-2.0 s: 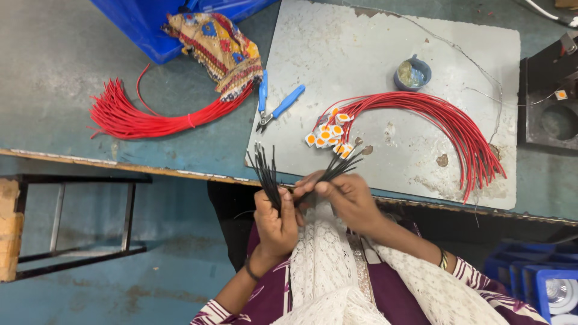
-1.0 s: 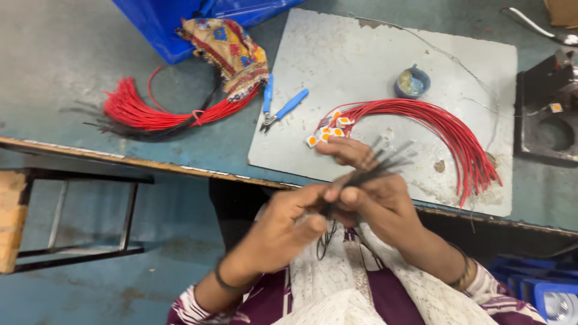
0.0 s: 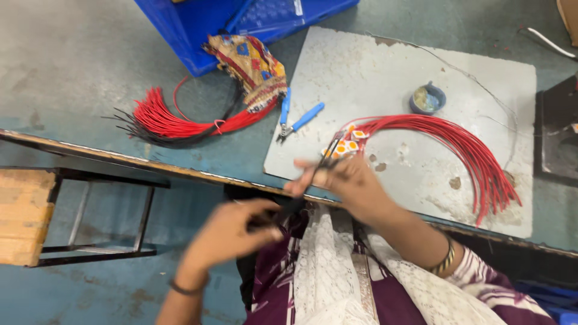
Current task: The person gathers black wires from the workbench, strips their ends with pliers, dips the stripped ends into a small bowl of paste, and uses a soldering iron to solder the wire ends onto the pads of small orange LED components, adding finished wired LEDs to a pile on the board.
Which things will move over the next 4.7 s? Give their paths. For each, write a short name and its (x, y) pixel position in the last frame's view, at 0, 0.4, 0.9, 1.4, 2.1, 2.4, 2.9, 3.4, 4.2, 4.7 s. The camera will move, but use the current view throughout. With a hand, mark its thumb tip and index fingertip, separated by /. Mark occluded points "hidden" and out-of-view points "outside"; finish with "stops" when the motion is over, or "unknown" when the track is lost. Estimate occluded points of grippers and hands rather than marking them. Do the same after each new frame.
small bunch of black wires: (296, 200) (344, 170) (366, 173) (369, 170) (362, 170) (357, 170) (312, 177) (305, 181) (321, 187) (326, 191)
blue-handled cutting pliers: (293, 120) (293, 120) (293, 120) (293, 120) (293, 120) (293, 120) (302, 129) (325, 110) (371, 203) (376, 207)
left hand: (281, 238)/(281, 208) (340, 177)/(344, 168) (362, 183)/(367, 177) (366, 178)/(372, 173) (360, 177)/(367, 171) (355, 178)/(362, 172) (310, 180)/(320, 180) (310, 181)/(313, 178) (329, 187)/(329, 187) (337, 189)/(335, 189)
right hand: (311, 177)/(299, 183) (348, 170)/(342, 163) (365, 177)/(369, 147) (369, 172)/(383, 140) (365, 172)/(375, 143) (357, 174)/(355, 155) (310, 134)/(291, 124) (318, 118)/(311, 103) (357, 201)/(351, 190) (363, 205)/(357, 191)

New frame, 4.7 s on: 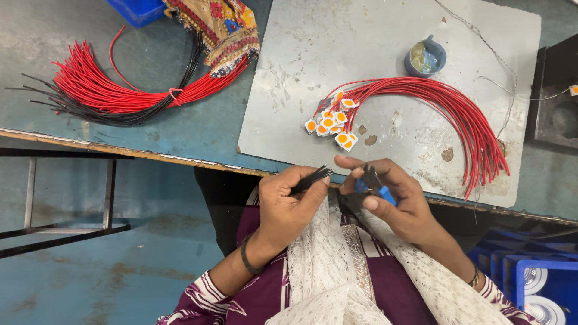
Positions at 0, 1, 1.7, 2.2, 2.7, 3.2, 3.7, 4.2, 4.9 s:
small bunch of black wires: (310, 181) (314, 185) (307, 186) (282, 189) (238, 204) (227, 200) (255, 194) (260, 193) (260, 192)
blue-handled cutting pliers: (374, 188) (357, 198) (352, 199) (331, 198) (286, 202) (294, 189) (305, 204) (309, 198) (309, 197)
left hand: (326, 178)/(323, 176) (326, 189)/(329, 179) (318, 190)/(320, 182) (291, 192)/(295, 183) (246, 204)/(248, 198) (237, 198)/(236, 193) (262, 194)/(264, 191) (268, 193)/(268, 189) (267, 191)/(269, 189)
right hand: (366, 201)/(355, 178) (351, 214)/(333, 193) (342, 216)/(328, 198) (319, 217)/(309, 196) (273, 219)/(274, 207) (286, 197)/(280, 195) (299, 219)/(291, 208) (299, 222)/(295, 203) (297, 214)/(296, 201)

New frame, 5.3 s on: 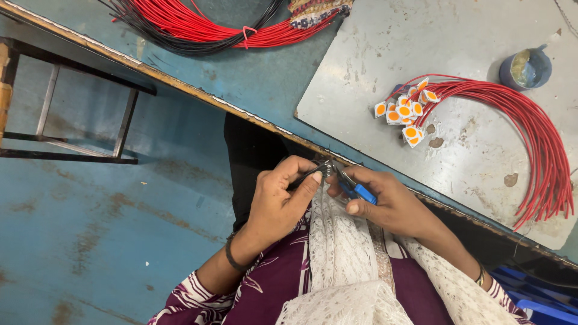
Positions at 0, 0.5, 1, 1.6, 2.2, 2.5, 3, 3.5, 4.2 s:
small bunch of black wires: (310, 173) (311, 175) (311, 176) (312, 175) (292, 182) (285, 180) (297, 184) stops
blue-handled cutting pliers: (355, 188) (356, 189) (357, 188) (356, 187) (333, 189) (335, 188) stops
left hand: (319, 175)/(317, 174) (319, 177)/(318, 178) (319, 177)/(318, 177) (319, 177)/(318, 178) (297, 181)/(297, 183) (291, 178)/(290, 181) (302, 185)/(300, 183) stops
right hand: (347, 210)/(334, 184) (343, 210)/(335, 186) (341, 213)/(338, 189) (341, 212)/(334, 183) (316, 207)/(319, 194) (322, 211)/(315, 186) (327, 220)/(319, 188) (325, 217)/(320, 188) (321, 210)/(323, 188)

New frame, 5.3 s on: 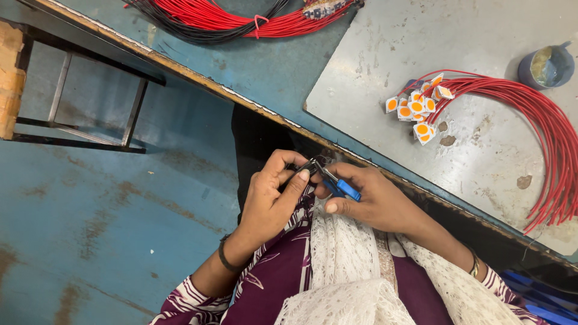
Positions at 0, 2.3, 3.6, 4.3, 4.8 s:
small bunch of black wires: (303, 171) (316, 176) (540, 249) (541, 233) (462, 228)
blue-handled cutting pliers: (338, 185) (421, 6) (393, 3) stops
left hand: (305, 172)/(304, 163) (308, 179)/(318, 189) (528, 263)/(535, 252) (536, 246)/(526, 241) (456, 240)/(456, 229)
right hand: (324, 209)/(318, 180) (408, 30)/(427, 3) (546, 255)/(527, 229) (550, 237)/(520, 215) (470, 234)/(453, 216)

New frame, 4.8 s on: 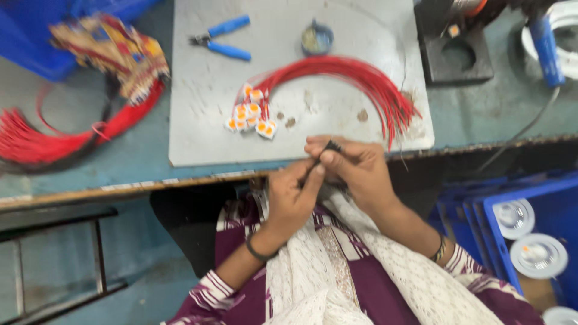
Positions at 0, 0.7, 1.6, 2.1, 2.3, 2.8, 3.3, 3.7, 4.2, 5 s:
small bunch of black wires: (323, 155) (302, 140) (273, 151) (282, 149) (302, 158) (300, 163) (299, 163) (299, 163) (295, 162) (293, 159)
small blue bowl of paste: (317, 40) (317, 40) (321, 34) (341, 65) (336, 132) (340, 142) (334, 147) (334, 146) (337, 140) (331, 139)
left hand: (323, 166)/(324, 159) (300, 147)/(306, 149) (269, 156)/(284, 166) (277, 152)/(284, 167) (293, 158)/(289, 174) (299, 160)/(286, 176) (299, 162)/(282, 177) (298, 164)/(282, 178) (296, 162)/(285, 175) (293, 159)/(280, 176)
right hand: (327, 155)/(314, 151) (306, 141)/(302, 121) (330, 52)/(314, 20) (342, 95)/outside (339, 162)/(366, 76) (342, 171)/(373, 85) (339, 175)/(366, 93) (339, 173)/(366, 92) (338, 167)/(369, 86) (333, 165)/(365, 85)

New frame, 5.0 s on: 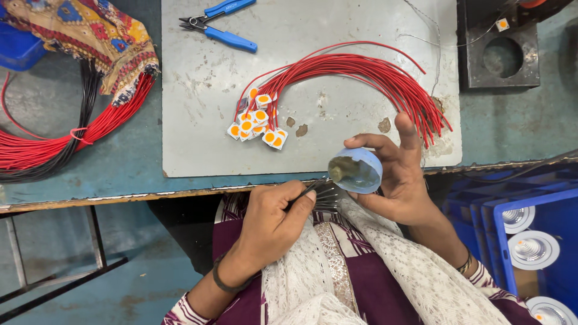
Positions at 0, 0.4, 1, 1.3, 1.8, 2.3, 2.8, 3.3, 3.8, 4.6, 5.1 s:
small bunch of black wires: (312, 192) (310, 192) (307, 192) (307, 192) (306, 193) (302, 193) (302, 194) (302, 193) (303, 192) (295, 185) (297, 186)
left hand: (312, 194)/(296, 210) (311, 194)/(291, 210) (309, 193)/(297, 206) (309, 192)/(299, 199) (308, 195)/(299, 201) (303, 195)/(296, 202) (306, 195)/(292, 204) (306, 196)/(291, 204) (308, 196)/(296, 203) (298, 189)/(290, 201) (303, 188)/(294, 198)

